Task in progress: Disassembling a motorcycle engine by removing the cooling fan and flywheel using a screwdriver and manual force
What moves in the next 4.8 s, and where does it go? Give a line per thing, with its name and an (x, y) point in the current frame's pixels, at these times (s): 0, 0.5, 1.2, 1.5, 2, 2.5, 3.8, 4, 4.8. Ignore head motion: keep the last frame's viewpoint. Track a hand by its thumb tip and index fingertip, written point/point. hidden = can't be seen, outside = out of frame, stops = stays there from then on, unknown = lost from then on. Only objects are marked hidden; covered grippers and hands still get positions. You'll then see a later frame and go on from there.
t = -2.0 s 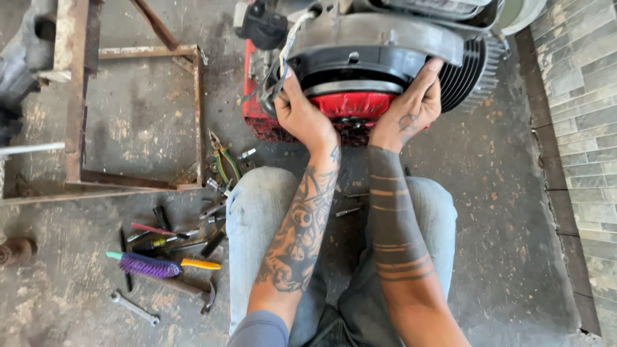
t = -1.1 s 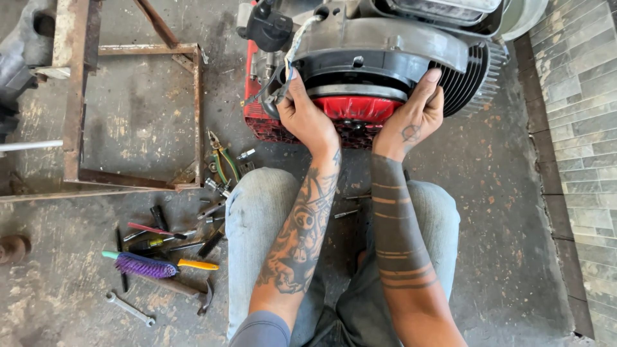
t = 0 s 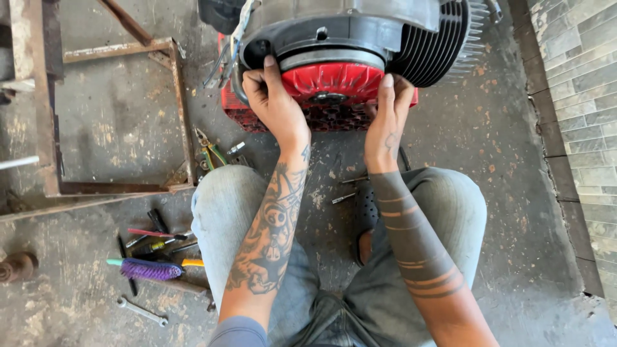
left hand: (265, 65)/(274, 86) (274, 64)/(278, 80) (276, 56)/(282, 71) (273, 64)/(282, 77) (268, 68)/(282, 81) (266, 67)/(281, 80) (272, 80)/(287, 91) (272, 81)/(286, 93) (270, 84)/(287, 98)
right hand: (392, 85)/(386, 75) (396, 55)/(351, 58) (385, 62)/(354, 65) (384, 66)/(354, 70) (382, 63)/(357, 68) (378, 67)/(357, 73) (384, 73)/(364, 79) (382, 73)/(364, 80) (377, 75)/(363, 82)

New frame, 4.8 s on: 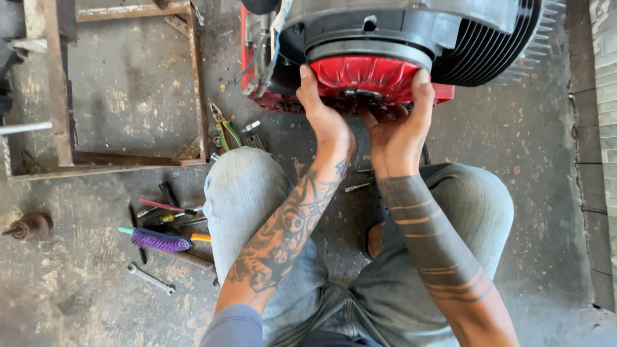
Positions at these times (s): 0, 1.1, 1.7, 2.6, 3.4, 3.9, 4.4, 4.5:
red finned flywheel fan: (366, 77) (364, 96) (365, 155) (408, 179) (398, 148) (419, 146) (440, 142) (426, 137)
left hand: (301, 67)/(317, 83) (295, 90)/(317, 79) (314, 145)/(318, 120) (367, 191)/(362, 119) (365, 158)/(352, 103) (370, 164)/(357, 81) (391, 194)/(390, 157) (395, 179)/(392, 134)
right hand: (428, 68)/(405, 72) (405, 90)/(417, 82) (441, 145)/(417, 121) (463, 178)/(484, 116) (442, 136)/(451, 87) (463, 168)/(498, 97) (463, 171)/(523, 108) (441, 170)/(494, 112)

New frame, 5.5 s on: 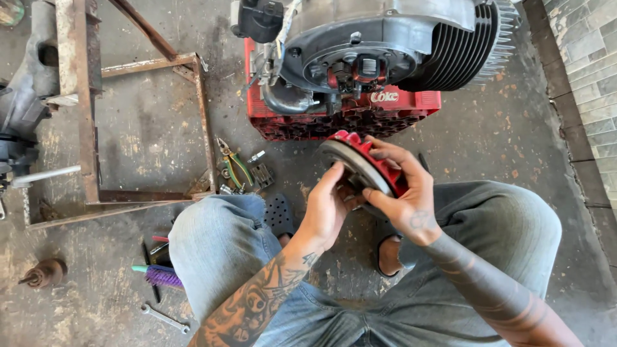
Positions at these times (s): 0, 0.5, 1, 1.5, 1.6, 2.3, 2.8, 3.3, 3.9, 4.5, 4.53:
red finned flywheel fan: (362, 168) (333, 193) (358, 202) (387, 222) (385, 222) (351, 224) (331, 216) (347, 205) (359, 208) (390, 182) (392, 179)
left hand: (338, 165)/(357, 163) (321, 170)/(336, 171) (331, 199)/(341, 188) (406, 219)/(399, 198) (396, 197)/(385, 184) (324, 193)/(339, 193) (316, 194)/(333, 179) (309, 192)/(323, 174) (340, 187)/(344, 196) (354, 190)/(331, 183) (353, 191)/(330, 183)
right hand: (358, 191)/(370, 154) (340, 219)/(326, 199) (401, 157)/(388, 137) (389, 169)/(375, 180) (389, 174)/(375, 186) (356, 197)/(364, 198) (341, 214)/(343, 202) (361, 191)/(370, 171) (372, 201)/(378, 189) (388, 195)/(395, 175) (390, 192)/(397, 171)

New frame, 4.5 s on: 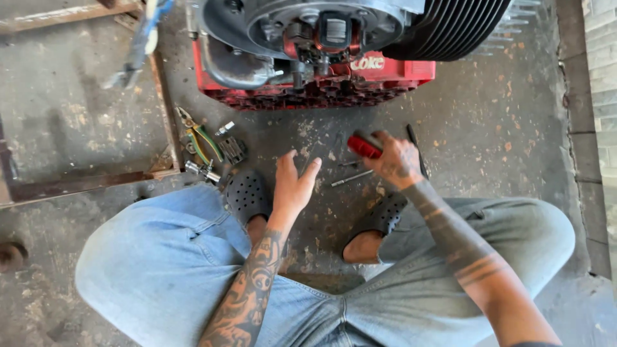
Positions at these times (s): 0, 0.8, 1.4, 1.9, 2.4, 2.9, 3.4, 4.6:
red finned flywheel fan: (366, 147) (338, 135) (349, 135) (353, 129) (348, 136) stops
dark-handled screwdriver: (351, 163) (351, 163) (351, 163) (351, 163) (351, 163) (370, 166) (357, 214) (338, 268)
left hand: (320, 164)/(296, 153) (306, 162)/(285, 151) (318, 173)/(296, 153) (317, 175)/(298, 156) (319, 180)/(299, 160) (313, 177)/(293, 160) (332, 192)/(307, 164) (332, 104)/(338, 79)
right hand: (365, 161)/(374, 136) (344, 156)/(330, 143) (359, 153)/(351, 146) (365, 142)/(361, 137) (384, 165)/(389, 147) (382, 156)/(383, 154) (374, 183)/(366, 173) (350, 141)/(314, 150)

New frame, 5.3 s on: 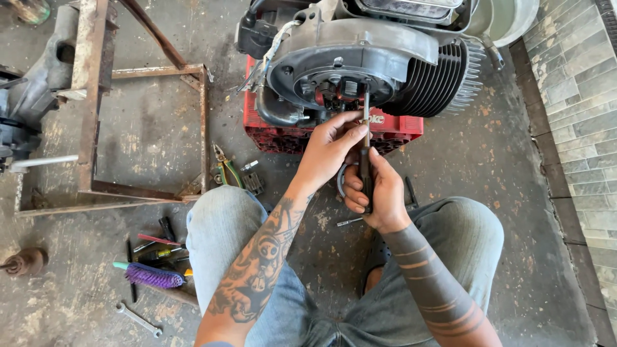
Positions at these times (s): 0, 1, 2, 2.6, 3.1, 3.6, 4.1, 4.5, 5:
dark-handled screwdriver: (366, 154) (372, 147) (368, 146) (357, 148) (354, 144) (352, 142) (365, 148) stops
left hand: (368, 131)/(369, 116) (371, 127)/(369, 113) (375, 134)/(370, 143) (360, 125)/(370, 130) outside outside (366, 196)/(344, 182) (348, 191)/(364, 182) (369, 192)/(358, 167)
right hand: (379, 149)/(348, 159) (388, 143)/(369, 152) (381, 146)/(357, 163) (368, 152)/(346, 157) (362, 145)/(330, 145) (365, 138)/(331, 144) (348, 142)/(354, 150) (367, 133)/(351, 132) (372, 122)/(350, 126)

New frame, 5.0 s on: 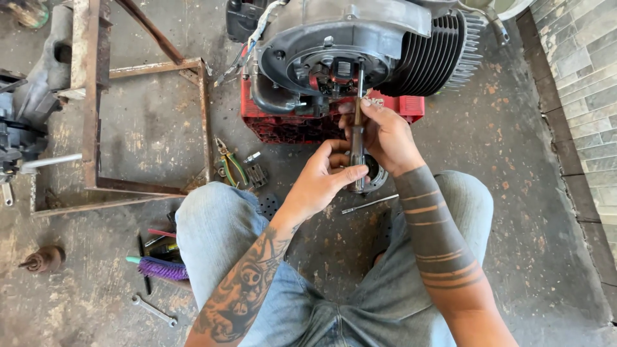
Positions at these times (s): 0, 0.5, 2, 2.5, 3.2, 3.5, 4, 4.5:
left hand: (367, 171)/(356, 147) (363, 167)/(370, 142) (359, 171)/(363, 147) (363, 173)/(356, 140) (363, 172)/(358, 140) (364, 171)/(356, 140) (355, 164)/(356, 141) (354, 158)/(358, 143)
right hand: (368, 99)/(346, 104) (369, 89)/(355, 98) (369, 87)/(360, 91) (365, 83)/(362, 93) (364, 83)/(360, 93) (365, 81)/(361, 92) (369, 91)/(352, 102) (367, 90)/(354, 101)

